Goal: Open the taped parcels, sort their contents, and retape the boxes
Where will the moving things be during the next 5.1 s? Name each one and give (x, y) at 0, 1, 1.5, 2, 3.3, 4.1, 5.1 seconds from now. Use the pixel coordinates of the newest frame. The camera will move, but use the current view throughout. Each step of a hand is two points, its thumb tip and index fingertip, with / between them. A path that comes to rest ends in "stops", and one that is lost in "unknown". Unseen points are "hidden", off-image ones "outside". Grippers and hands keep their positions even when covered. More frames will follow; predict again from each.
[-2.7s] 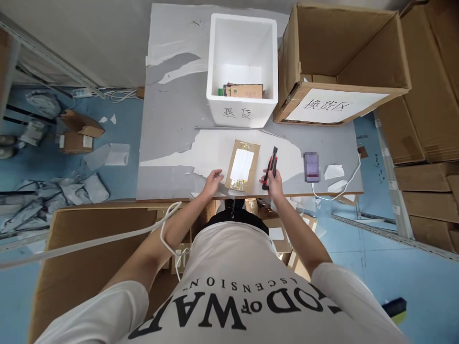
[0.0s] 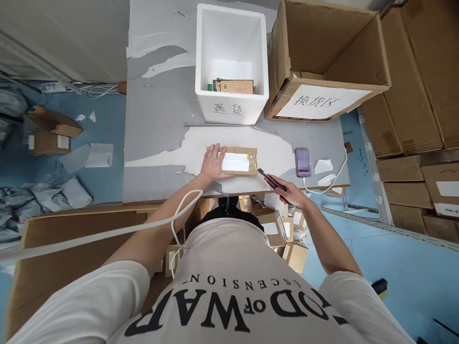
red and black utility knife: (273, 183) (268, 169) (268, 172) stops
left hand: (235, 177)/(226, 147) (236, 189)/(234, 170) (238, 193)/(235, 170) (238, 197)/(235, 172) (209, 177)/(216, 154) (222, 171)/(222, 170) (223, 181)/(210, 152)
right hand: (276, 191)/(271, 175) (268, 179)/(271, 168) (238, 160)/(234, 147) (240, 138)/(243, 137) (245, 181)/(241, 177) (246, 166)/(248, 166) (250, 173)/(254, 150)

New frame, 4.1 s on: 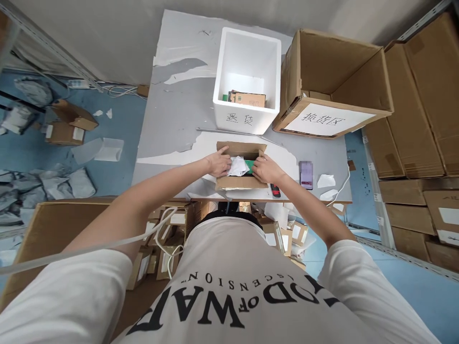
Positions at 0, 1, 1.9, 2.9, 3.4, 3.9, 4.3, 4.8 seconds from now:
crumpled white packing paper: (237, 166) (237, 166) (235, 161) (191, 166) (174, 168) stops
green product carton: (247, 166) (247, 166) (247, 166) (247, 166) (233, 157) (233, 156) (236, 151) (234, 167)
left hand: (229, 176)/(229, 175) (229, 186)/(219, 157) (232, 179)/(219, 157) unknown
right hand: (252, 174)/(254, 174) (256, 180)/(261, 159) (237, 164)/(234, 157) (263, 164)/(257, 161) (255, 173)/(250, 171) (254, 172)/(247, 162) (244, 168)/(249, 155) (237, 173)/(236, 160)

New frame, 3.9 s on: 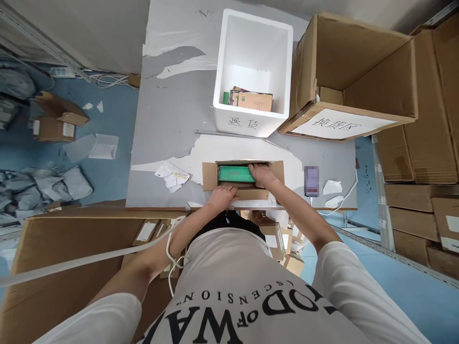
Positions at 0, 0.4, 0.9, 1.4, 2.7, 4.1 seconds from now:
small brown cardboard parcel: (242, 179) (240, 175) (241, 176) (236, 150) (241, 156) (241, 156)
green product carton: (237, 174) (244, 181) (241, 194) (318, 281) (252, 206) (244, 205)
left hand: (238, 199)/(234, 194) (237, 195)/(234, 192) (235, 195)/(234, 192) (230, 166)/(229, 165) (249, 193)/(251, 181) (247, 203)/(242, 185)
right hand: (259, 181)/(251, 169) (249, 181)/(254, 167) (241, 186)/(240, 172) (288, 204)/(293, 181) (257, 201)/(252, 200) (252, 199)/(250, 186)

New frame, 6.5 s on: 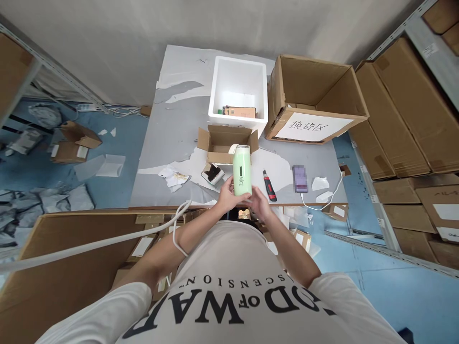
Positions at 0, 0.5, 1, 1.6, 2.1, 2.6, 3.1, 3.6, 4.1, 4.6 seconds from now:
pale green bottle: (242, 171) (248, 175) (249, 171) (247, 168) (244, 167) (247, 167) (215, 158) (218, 167) (214, 175) hidden
left hand: (250, 196)/(240, 176) (251, 200)/(238, 177) (242, 195)/(241, 188) (233, 186)/(248, 189) (248, 195)/(234, 184) (249, 206)/(232, 188) (222, 184)/(200, 164) (222, 185)/(206, 165) (221, 185)/(208, 165) (219, 185)/(204, 166)
right hand: (257, 183)/(248, 182) (248, 156)/(253, 150) (260, 148)/(253, 141) (256, 141)/(253, 140) (253, 144)/(256, 143) (256, 142)/(257, 140) (229, 145)/(234, 134) (230, 168)/(229, 153) (219, 181)/(210, 169) (210, 185)/(206, 171)

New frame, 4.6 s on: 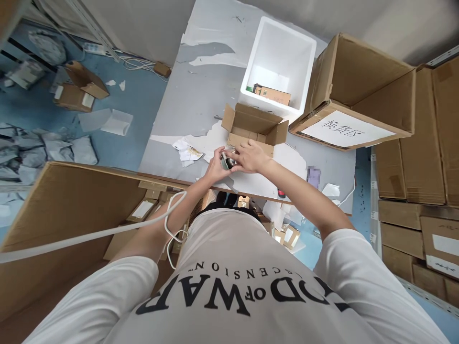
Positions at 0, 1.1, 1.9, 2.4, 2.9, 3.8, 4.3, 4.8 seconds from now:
small brown cardboard parcel: (253, 130) (253, 130) (253, 130) (253, 130) (253, 130) (253, 135) (253, 138) (253, 160)
crumpled white packing paper: (188, 151) (188, 151) (188, 151) (188, 151) (188, 151) (206, 136) (211, 149) (216, 163)
green product carton: (228, 161) (229, 159) (399, 77) (348, 105) (339, 106) (339, 106) (339, 106) hidden
left hand: (236, 171)/(225, 148) (234, 170)/(226, 153) (224, 174)/(215, 155) (206, 177)/(197, 166) (188, 161)/(173, 154) (210, 140)/(206, 136) unknown
right hand: (229, 170)/(227, 154) (232, 168)/(227, 160) (439, 76)/(444, 73) (346, 100)/(359, 108) (343, 103)/(345, 113) unknown

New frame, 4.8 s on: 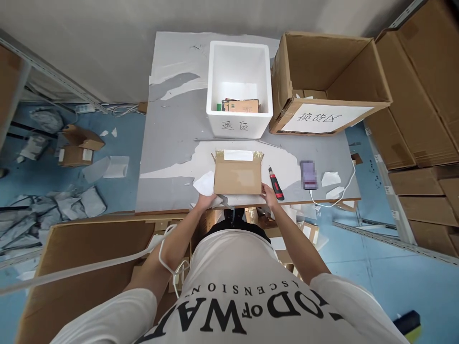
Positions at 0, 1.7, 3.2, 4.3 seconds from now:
small brown cardboard parcel: (238, 173) (233, 171) (226, 174) (231, 173)
red and black utility knife: (276, 185) (276, 185) hidden (287, 170)
crumpled white packing paper: (205, 184) (200, 197) stops
left hand: (216, 194)/(212, 180) (222, 178)/(212, 169) (224, 189)/(231, 181) (223, 189)/(231, 182)

